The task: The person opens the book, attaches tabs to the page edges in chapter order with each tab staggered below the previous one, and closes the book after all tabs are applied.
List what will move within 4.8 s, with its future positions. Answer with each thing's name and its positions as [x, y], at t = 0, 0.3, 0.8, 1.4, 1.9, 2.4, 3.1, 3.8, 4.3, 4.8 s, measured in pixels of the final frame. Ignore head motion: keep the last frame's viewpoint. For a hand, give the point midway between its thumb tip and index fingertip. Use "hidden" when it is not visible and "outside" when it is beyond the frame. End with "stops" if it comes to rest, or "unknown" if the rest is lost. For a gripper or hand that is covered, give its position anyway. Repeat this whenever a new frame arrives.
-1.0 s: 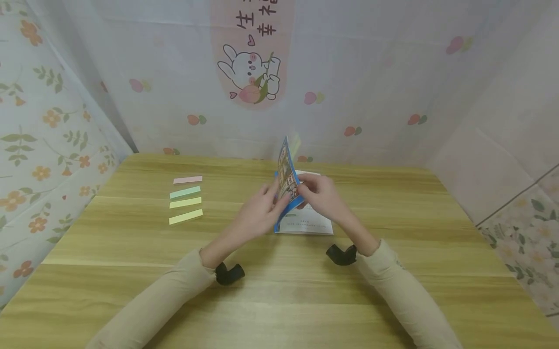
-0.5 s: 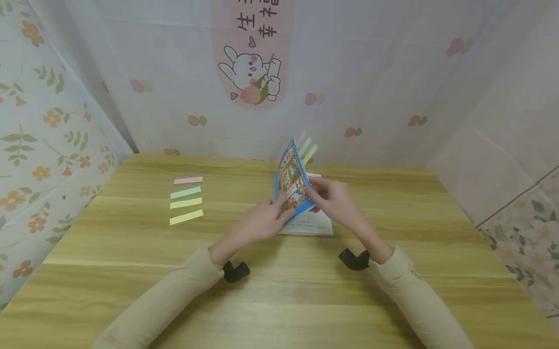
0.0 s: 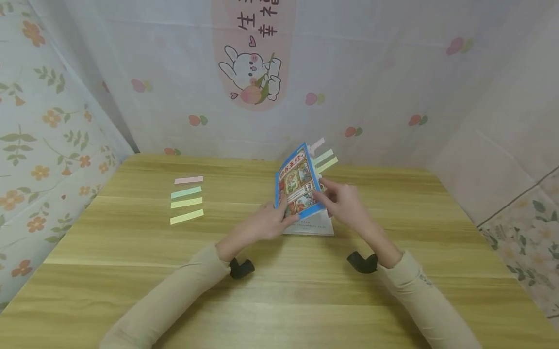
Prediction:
blue illustrated book: [300, 193] [302, 193] [304, 197] [302, 201] [300, 203] [292, 200] [280, 197] [278, 195] [279, 193] [281, 189]
left hand: [295, 204] [298, 207] [301, 210] [301, 214] [299, 215] [290, 212] [277, 207] [274, 207] [275, 204] [280, 196]
right hand: [318, 186] [322, 192] [324, 206] [325, 225] [327, 234] [319, 229] [305, 226] [301, 225] [300, 217] [301, 198]

